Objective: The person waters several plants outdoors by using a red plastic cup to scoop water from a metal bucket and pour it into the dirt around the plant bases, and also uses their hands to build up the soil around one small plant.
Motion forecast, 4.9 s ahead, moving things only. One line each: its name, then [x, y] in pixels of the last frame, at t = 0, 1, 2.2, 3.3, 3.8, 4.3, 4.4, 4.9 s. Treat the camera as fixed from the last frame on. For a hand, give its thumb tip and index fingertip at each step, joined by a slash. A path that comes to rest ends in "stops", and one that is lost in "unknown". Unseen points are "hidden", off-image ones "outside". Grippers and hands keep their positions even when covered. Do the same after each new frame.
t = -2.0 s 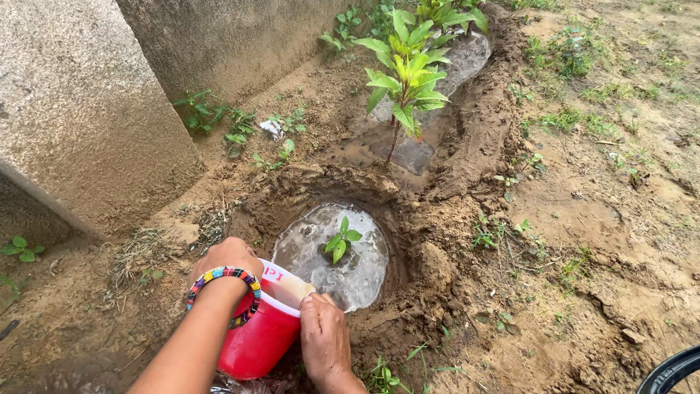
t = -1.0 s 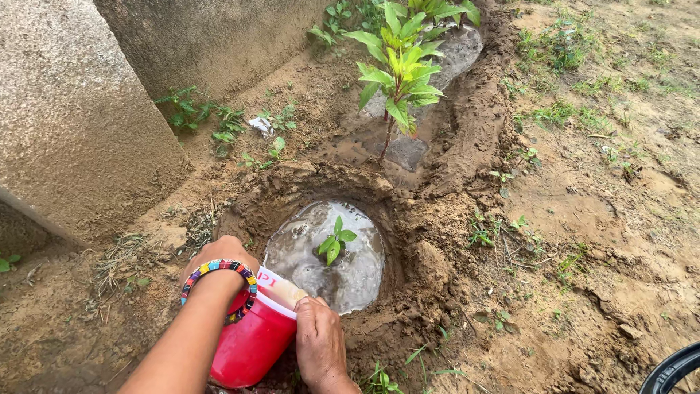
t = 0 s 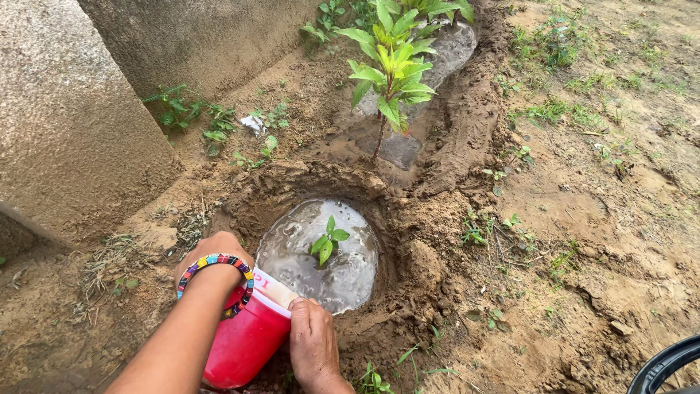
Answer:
red plastic mug with white rim: [248, 333] [250, 323] [158, 353] hidden hidden hidden hidden hidden
left hand: [240, 260]/[232, 251] [250, 238]/[247, 231] [115, 329]/[112, 310] unknown
right hand: [301, 300]/[294, 313] [305, 304]/[304, 298] [179, 391]/[202, 366] unknown

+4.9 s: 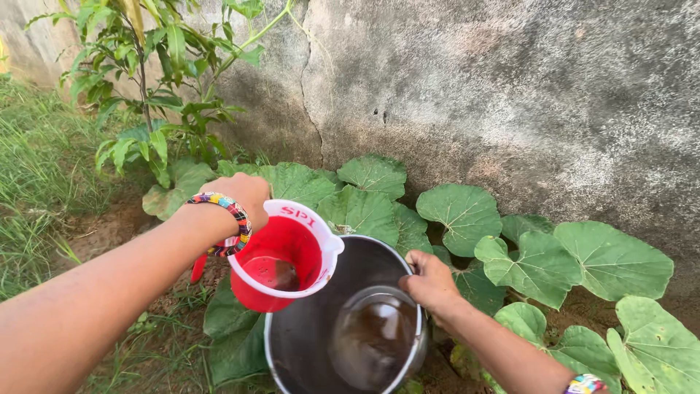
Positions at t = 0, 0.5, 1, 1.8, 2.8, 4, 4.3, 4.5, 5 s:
red plastic mug with white rim: [280, 257] [281, 293] [312, 308] [396, 336] [398, 333] [392, 334] [382, 335] [359, 325] [269, 277]
metal bucket: [348, 321] [422, 317] [490, 302] [505, 230] [523, 216] [552, 203] [535, 224] [519, 224] [461, 234]
left hand: [255, 211]/[256, 206] [260, 243]/[257, 236] [288, 281]/[283, 263] [362, 299]/[360, 283] [363, 290]/[361, 285] [365, 295]/[360, 287] [356, 292]/[352, 285] [333, 283]/[332, 276] [232, 252]/[226, 245]
right hand: [403, 285]/[407, 278] [469, 268]/[471, 261] [533, 237]/[533, 229] [550, 182]/[554, 172] [552, 162]/[552, 150] [545, 152]/[548, 141] [550, 168]/[549, 159] [552, 179]/[556, 171] [513, 226]/[522, 217]

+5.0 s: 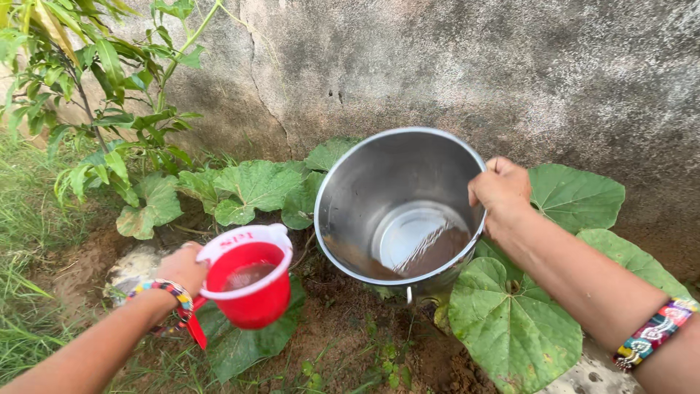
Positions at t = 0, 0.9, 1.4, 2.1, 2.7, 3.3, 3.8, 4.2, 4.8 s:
red plastic mug with white rim: [248, 278] [278, 210] [305, 225] [528, 230] outside outside outside outside outside
metal bucket: [401, 210] [340, 294] [349, 281] [349, 281] hidden hidden hidden hidden hidden
left hand: [206, 259]/[201, 253] [224, 203]/[228, 204] [262, 205]/[260, 203] [474, 193]/[463, 186] outside outside outside outside outside
right hand: [474, 193]/[480, 182] [399, 280]/[409, 279] [413, 236]/[415, 241] [574, 227]/[569, 223] outside outside outside outside outside

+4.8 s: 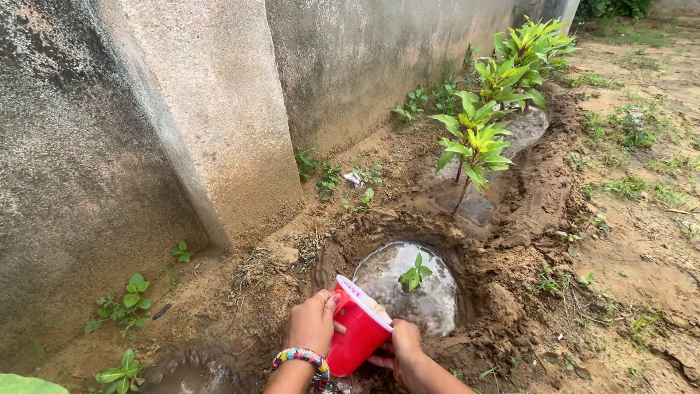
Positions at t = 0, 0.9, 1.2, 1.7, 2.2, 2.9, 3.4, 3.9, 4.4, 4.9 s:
red plastic mug with white rim: [354, 328] [355, 327] [357, 329] [360, 324] [363, 324] [371, 317] [381, 311] [382, 302] [371, 303] [295, 270]
left hand: [336, 296]/[339, 302] [338, 294]/[339, 314] [341, 292]/[342, 298] [349, 287]/[349, 291] [353, 286]/[350, 289] [366, 281]/[361, 284] [378, 282]/[376, 285] [404, 291]/[401, 290] [384, 299]/[380, 293] [303, 284]/[284, 287]
right hand: [390, 324]/[377, 325] [392, 322]/[379, 325] [394, 321]/[379, 325] [396, 322]/[381, 325] [396, 322]/[380, 324] [394, 320]/[377, 322] [400, 323]/[382, 324] [399, 322]/[388, 328] [394, 324]/[385, 323] [335, 287]/[325, 284]

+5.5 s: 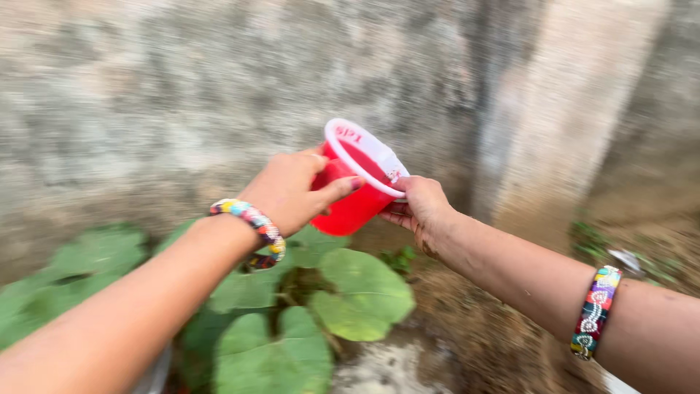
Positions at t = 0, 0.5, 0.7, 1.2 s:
red plastic mug with white rim: [357, 180] [63, 348] [87, 379] [121, 385]
left hand: [357, 186]/[337, 187] outside outside outside
right hand: [395, 182]/[385, 186] [120, 311]/[122, 308] [131, 352]/[155, 332] [153, 353]/[173, 341]

